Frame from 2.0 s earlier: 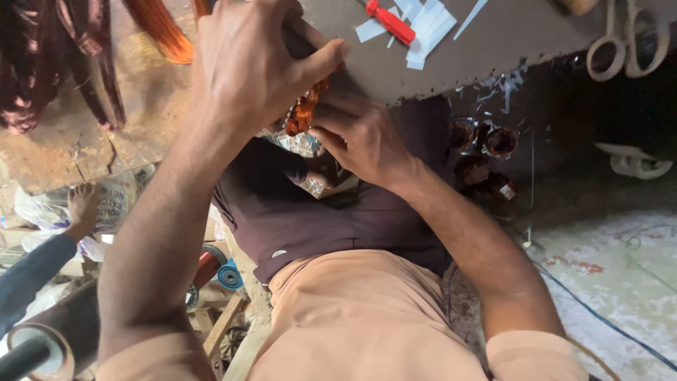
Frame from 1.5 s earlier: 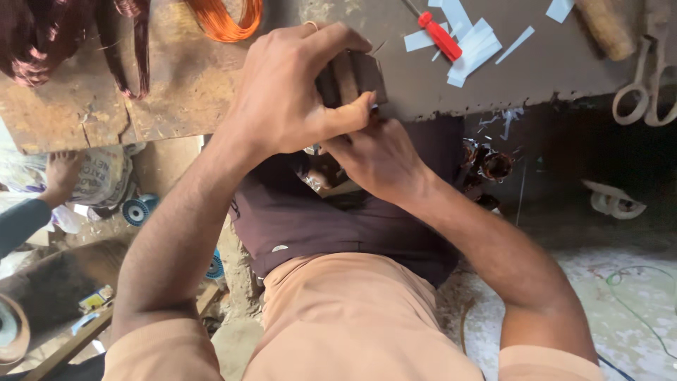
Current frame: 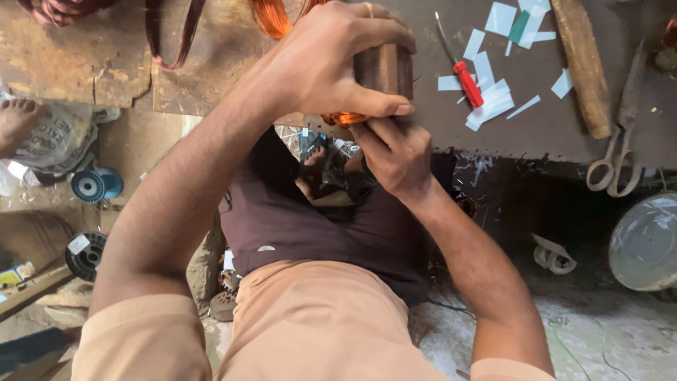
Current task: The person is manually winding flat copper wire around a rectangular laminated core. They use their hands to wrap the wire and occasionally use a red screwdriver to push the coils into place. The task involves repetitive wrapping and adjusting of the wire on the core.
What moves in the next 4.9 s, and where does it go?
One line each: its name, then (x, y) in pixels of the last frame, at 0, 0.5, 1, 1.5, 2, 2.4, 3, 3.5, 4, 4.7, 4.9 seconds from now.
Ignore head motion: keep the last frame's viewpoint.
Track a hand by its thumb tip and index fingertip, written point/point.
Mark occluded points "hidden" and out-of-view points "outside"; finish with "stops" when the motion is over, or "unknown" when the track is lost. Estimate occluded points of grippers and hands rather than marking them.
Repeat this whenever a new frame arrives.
laminated stator core with copper windings: (370, 74) (374, 73) (378, 72) (380, 72) (384, 74) (381, 75) (390, 70) (392, 70) (383, 98) (384, 109) (395, 107)
left hand: (397, 109)/(401, 42) (409, 117)/(408, 46) (411, 116)/(413, 45) (410, 114)/(414, 45) (410, 117)/(418, 42) (405, 112)/outside (433, 101)/(432, 13) (429, 98)/(429, 16) (372, 98)/(353, 27) (360, 164)/(334, 95) (304, 118)/(309, 37)
right hand: (363, 128)/(353, 119) (343, 139)/(350, 126) (348, 131)/(336, 117) (360, 141)/(344, 123) (348, 157)/(347, 137) (378, 135)/(380, 125) (386, 115)/(381, 111) (381, 131)/(378, 110) (373, 150)/(397, 119) (387, 167)/(416, 131) (492, 143)/(487, 99)

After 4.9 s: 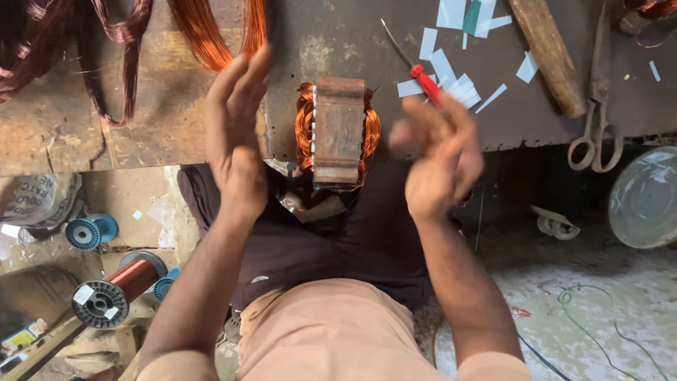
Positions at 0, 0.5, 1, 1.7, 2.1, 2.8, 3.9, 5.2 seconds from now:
laminated stator core with copper windings: (338, 131) (338, 131) (341, 213) (329, 122) (337, 124) (328, 112) (315, 101) (343, 110)
red-handled screwdriver: (419, 74) (419, 74) (419, 74) (431, 143) (360, 212) (326, 170) (311, 170) hidden
left hand: (249, 160)/(247, 69) (270, 114)/(278, 66) (314, 231)/(316, 150) (352, 150)/(304, 61) (347, 138)/(318, 62) (332, 105)/(320, 47) (311, 88)/(315, 58) (379, 106)/(371, 74)
right hand: (454, 147)/(445, 100) (451, 117)/(433, 81) (443, 159)/(387, 116) (424, 159)/(442, 141) (357, 211)/(361, 194) (305, 169)/(325, 141) (264, 227)/(312, 231) (296, 178)/(334, 203)

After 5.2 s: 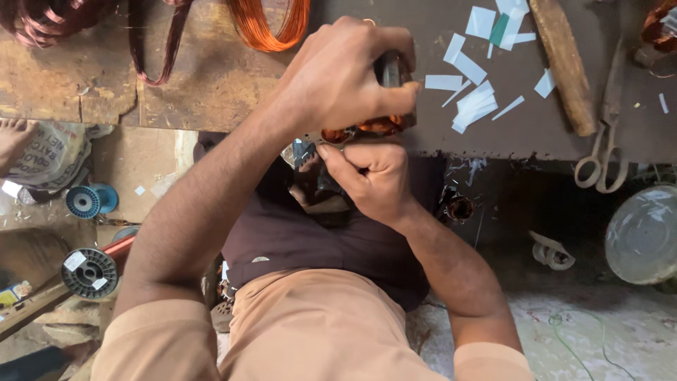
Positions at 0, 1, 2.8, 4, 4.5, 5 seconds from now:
laminated stator core with copper windings: (372, 95) (334, 105) (341, 110) stops
red-handled screwdriver: hidden (437, 129) (436, 44) stops
orange copper wire coil: (267, 24) (267, 24) (195, 38) (367, 221) (395, 234) (373, 225)
left hand: (409, 92)/(403, 65) (339, 121)/(300, 64) outside (331, 204)/(332, 216) (270, 203)/(273, 215) (269, 195)/(274, 216)
right hand: (319, 155)/(352, 184) (411, 161)/(435, 179) (422, 77)/(424, 83) (398, 229)/(398, 216) (525, 280)/(510, 266) (497, 251)/(471, 246)

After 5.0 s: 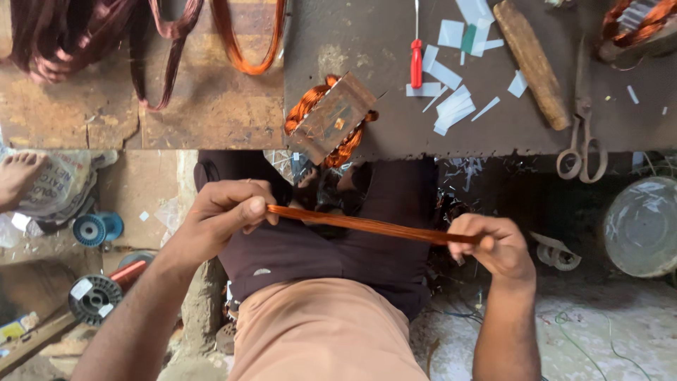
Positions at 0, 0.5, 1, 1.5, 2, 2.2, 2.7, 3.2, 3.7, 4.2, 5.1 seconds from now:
orange copper wire coil: (365, 225) (362, 200) (370, 198) (367, 203) (387, 206) (399, 219) (446, 219) (412, 170) (397, 131) (394, 128) (391, 118)
left hand: (263, 202)/(270, 223) (267, 165)/(278, 192) (311, 177)/(318, 200) (345, 221)/(347, 194) (349, 205)/(350, 181) (337, 179)/(343, 169) (273, 47)/(285, 52) (313, 110)/(324, 101) (314, 96)/(320, 90) (310, 96)/(313, 90) (319, 89)/(310, 90)
right hand: (490, 244)/(466, 242) (473, 215)/(451, 209) (433, 204)/(428, 202) (361, 232)/(366, 221) (380, 236)/(384, 226) (393, 244)/(400, 233) (425, 226)/(432, 221) (385, 176)/(395, 173) (367, 135)/(373, 127) stops

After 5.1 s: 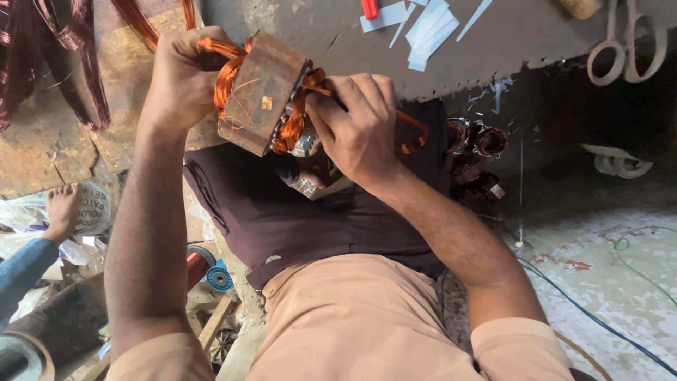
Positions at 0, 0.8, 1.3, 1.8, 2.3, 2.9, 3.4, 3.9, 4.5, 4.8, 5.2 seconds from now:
white insulation paper strip: hidden (429, 68) (436, 74) (382, 172) (364, 206) (315, 109) hidden hidden hidden hidden hidden
left hand: (250, 68)/(239, 74) (249, 67)/(241, 43) (174, 115)/(148, 94) (369, 184)/(368, 150) (350, 207)/(347, 193) (188, 104)/(190, 104) (244, 70)/(239, 52) (246, 73)/(240, 67) (246, 69)/(237, 69) (249, 70)/(238, 67) (255, 64)/(247, 64)
right hand: (309, 107)/(314, 99) (429, 77)/(433, 52) (418, 113)/(440, 75) (394, 181)/(400, 155) (359, 202)/(365, 193) (320, 119)/(324, 112) (316, 111)/(317, 104) (316, 110)/(317, 100) (327, 121)/(314, 101) (325, 131)/(305, 107) (319, 135)/(309, 115)

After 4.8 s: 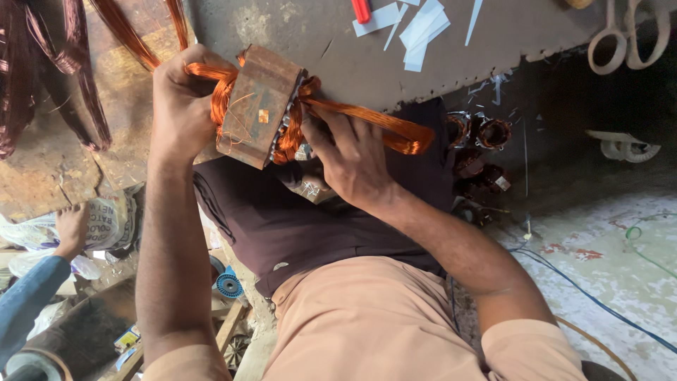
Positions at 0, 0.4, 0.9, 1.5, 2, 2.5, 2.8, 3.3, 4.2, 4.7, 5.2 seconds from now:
laminated stator core with copper windings: (260, 106) (262, 107) (267, 108) (270, 108) (277, 105) (273, 108) (271, 108) (267, 110) (271, 105) (278, 100) (278, 100)
orange copper wire coil: (317, 104) (317, 99) (317, 105) (323, 127) (329, 127) (322, 143) stops
left hand: (245, 80)/(234, 78) (250, 74)/(242, 75) (190, 48)/(191, 38) (207, 84)/(211, 77) (230, 98)/(235, 85) (236, 120)/(251, 96) (235, 116)/(253, 89) (237, 119)/(247, 95) (260, 91)/(257, 66) (186, 105)/(189, 103) (363, 181)/(361, 166)
right hand: (324, 136)/(302, 114) (318, 140)/(307, 121) (273, 172)/(284, 152) (341, 125)/(327, 132) (328, 125)/(339, 112) (322, 135)/(319, 121) (325, 137)/(317, 122) (320, 132)/(316, 117) (354, 127)/(350, 117) (388, 114)/(392, 95) (390, 112)/(392, 99)

